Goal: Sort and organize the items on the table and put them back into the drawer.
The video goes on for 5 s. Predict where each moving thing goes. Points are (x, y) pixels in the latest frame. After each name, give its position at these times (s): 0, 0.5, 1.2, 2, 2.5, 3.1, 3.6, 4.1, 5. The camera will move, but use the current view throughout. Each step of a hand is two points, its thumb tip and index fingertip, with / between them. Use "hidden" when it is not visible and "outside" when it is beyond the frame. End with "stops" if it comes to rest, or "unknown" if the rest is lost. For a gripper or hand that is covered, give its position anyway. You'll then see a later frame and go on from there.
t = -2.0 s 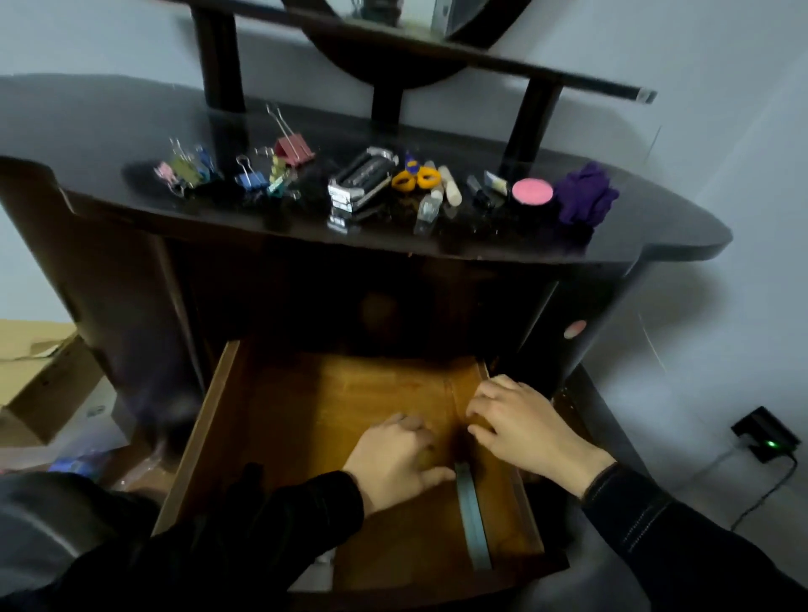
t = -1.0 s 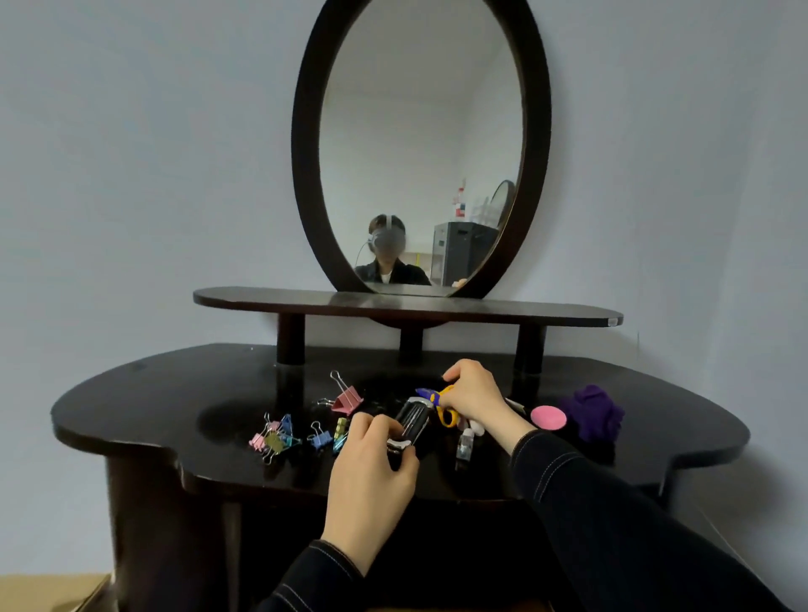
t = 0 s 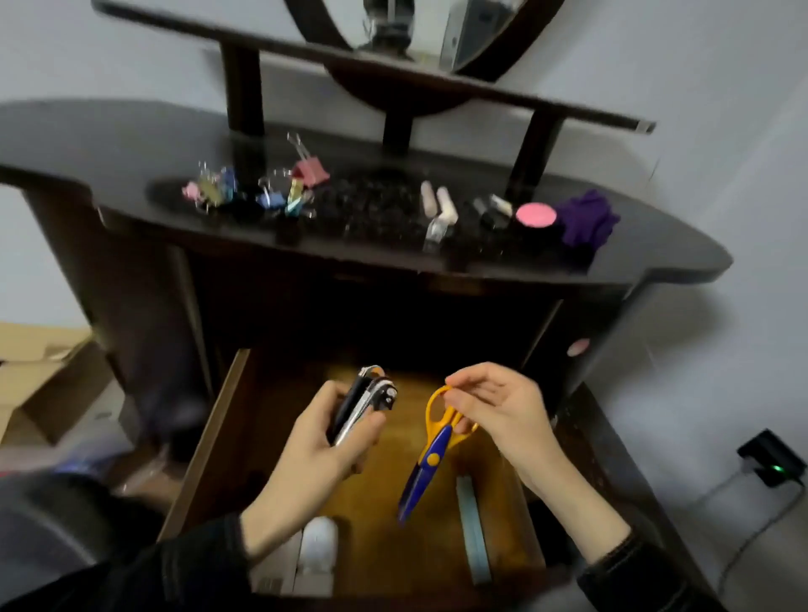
black and silver stapler: (361, 404) (397, 487) (404, 509) (438, 547) (442, 557) stops
blue scissors with orange handles: (436, 448) (433, 485) (449, 487) (445, 484) (449, 493) (451, 496) (456, 516) stops
small clear bottle with white cap: (438, 228) (438, 228) (438, 228) (438, 228) (438, 228) (438, 228) (438, 228) (438, 228) (397, 178)
pair of pale cosmetic sticks: (437, 201) (437, 201) (437, 201) (437, 201) (437, 201) (437, 201) (437, 201) (437, 201) (455, 187)
left hand: (386, 418)/(378, 405) (400, 470)/(397, 471) (407, 489)/(400, 484) (438, 573)/(432, 502) (443, 582)/(425, 516) (449, 586)/(430, 518) (442, 527)/(425, 494) (413, 278)/(413, 279) (395, 172)/(398, 168)
right hand: (452, 394)/(449, 384) (423, 442)/(418, 440) (432, 439)/(425, 444) (453, 445)/(455, 447) (460, 502)/(432, 439) (457, 508)/(445, 457) (440, 470)/(440, 438) (447, 238)/(449, 219) (447, 185)/(478, 187)

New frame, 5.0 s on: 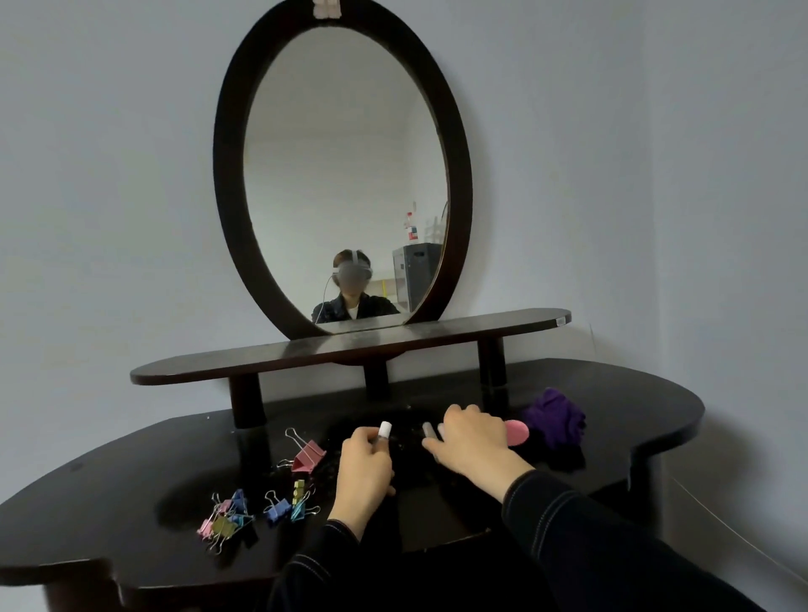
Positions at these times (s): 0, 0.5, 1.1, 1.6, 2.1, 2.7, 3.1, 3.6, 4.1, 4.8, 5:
pair of pale cosmetic sticks: (433, 432) (416, 423) (420, 388) (449, 421) outside outside outside outside outside outside outside
black makeup brush: hidden hidden hidden (427, 439) outside outside outside outside outside outside outside
small cosmetic tube with black cap: hidden hidden hidden (419, 467) outside outside outside outside outside outside outside
left hand: (379, 438)/(381, 431) (389, 441)/(385, 442) (387, 433)/(379, 412) (449, 480)/(465, 453) outside outside outside outside outside outside outside
right hand: (426, 431)/(453, 421) (452, 447)/(450, 417) (449, 396)/(442, 385) (423, 454)/(414, 449) outside outside outside outside outside outside outside

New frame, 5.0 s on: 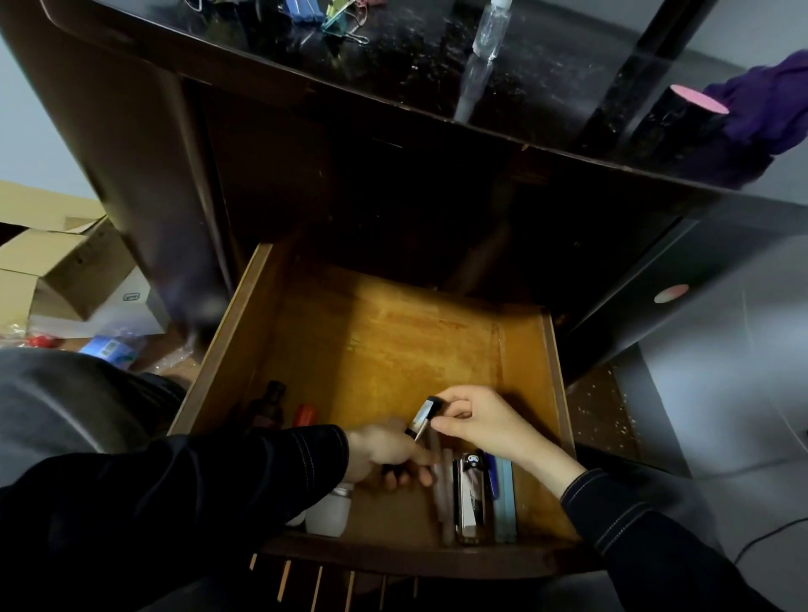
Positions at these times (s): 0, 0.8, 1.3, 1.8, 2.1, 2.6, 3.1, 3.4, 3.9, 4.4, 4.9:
black makeup brush: (428, 414) (415, 402) (423, 448) (423, 492) (423, 492) (423, 492) (423, 492) (423, 492) (423, 492) hidden hidden
small cosmetic tube with black cap: (419, 420) (400, 409) (386, 369) (394, 426) (421, 402) (401, 453) (410, 499) (410, 505) (411, 501) hidden hidden
left hand: (435, 458)/(431, 461) (412, 429)/(430, 433) (399, 379)/(401, 392) (406, 409)/(408, 419) (433, 408)/(423, 416) (413, 431)/(409, 401) (410, 486)/(406, 442) (411, 491)/(408, 451) (419, 428)/(412, 417) (413, 129)/(405, 148) (463, 22)/outside
right hand: (432, 422)/(424, 409) (440, 398)/(437, 387) (424, 411)/(412, 397) (448, 412)/(428, 407) (429, 396)/(423, 387) (447, 391)/(441, 395) (429, 446)/(421, 436) (431, 448)/(422, 438) (440, 410)/(435, 408) (515, 84)/(498, 53) outside/(497, 30)

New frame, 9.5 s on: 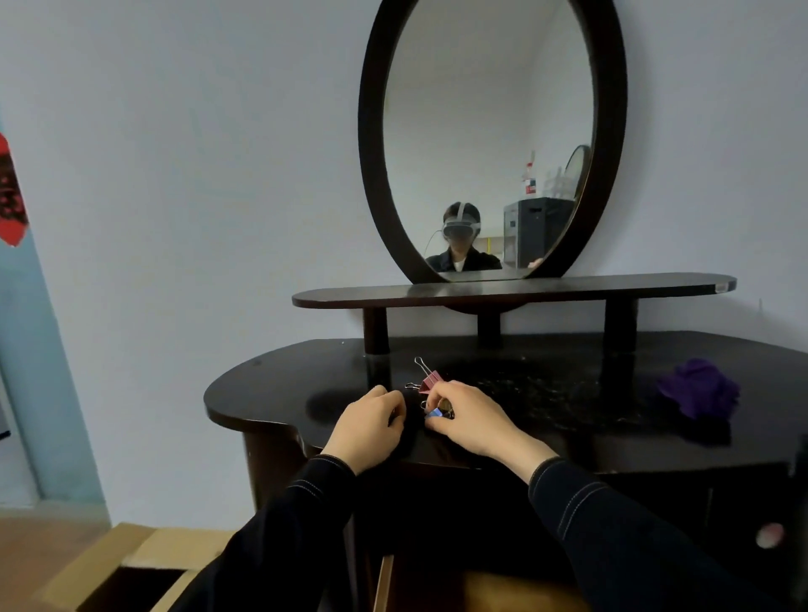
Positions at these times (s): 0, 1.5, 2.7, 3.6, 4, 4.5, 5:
blue binder clip: (434, 411) outside outside stops
left hand: (399, 414)/(401, 416) outside outside outside outside outside outside
right hand: (423, 420)/(428, 412) outside outside outside outside outside outside

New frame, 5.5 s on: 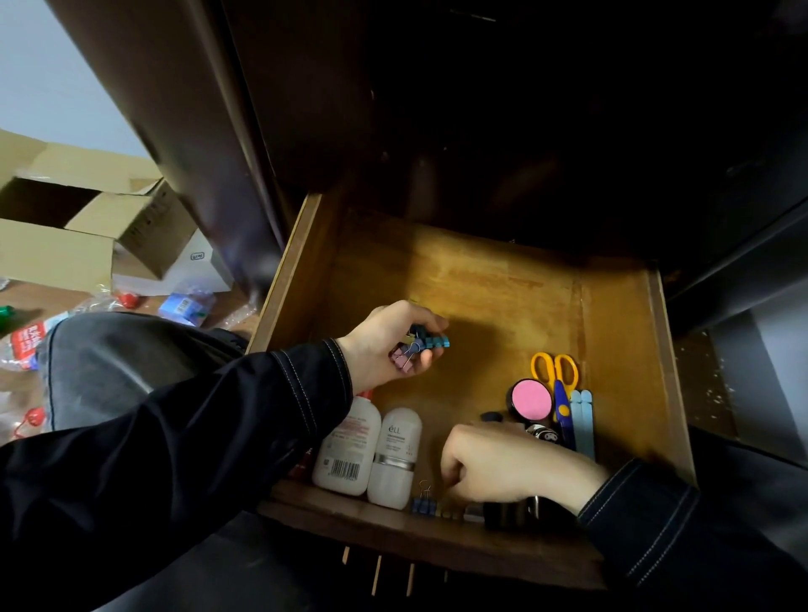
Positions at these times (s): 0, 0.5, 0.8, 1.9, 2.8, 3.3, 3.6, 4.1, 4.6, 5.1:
bunch of colorful binder clips: (415, 348) (420, 358) (409, 344) (410, 345) (431, 364) (432, 350) (428, 350) (431, 355) (416, 340) (418, 341)
teal binder clip: (437, 342) (458, 359) (474, 359) (425, 492) stops
teal binder clip: hidden hidden hidden hidden (472, 344) (466, 343) (479, 341) (473, 349) (450, 468) (449, 494)
left hand: (438, 333)/(445, 327) (453, 353)/(460, 330) (430, 330)/(439, 323) (421, 323)/(439, 330) (464, 326)/(472, 358) (456, 336)/(465, 345) (453, 329)/(452, 340) (474, 344)/(469, 346) (438, 329)/(439, 330) (438, 329)/(442, 333)
right hand: (452, 486)/(470, 490) (463, 346)/(461, 336) (483, 352)/(479, 349) (430, 435)/(443, 450) (480, 329)/(477, 333) (472, 341)/(470, 326) (487, 330)/(486, 320) (483, 334)/(472, 331) (451, 457)/(455, 461) (456, 477)/(455, 484)

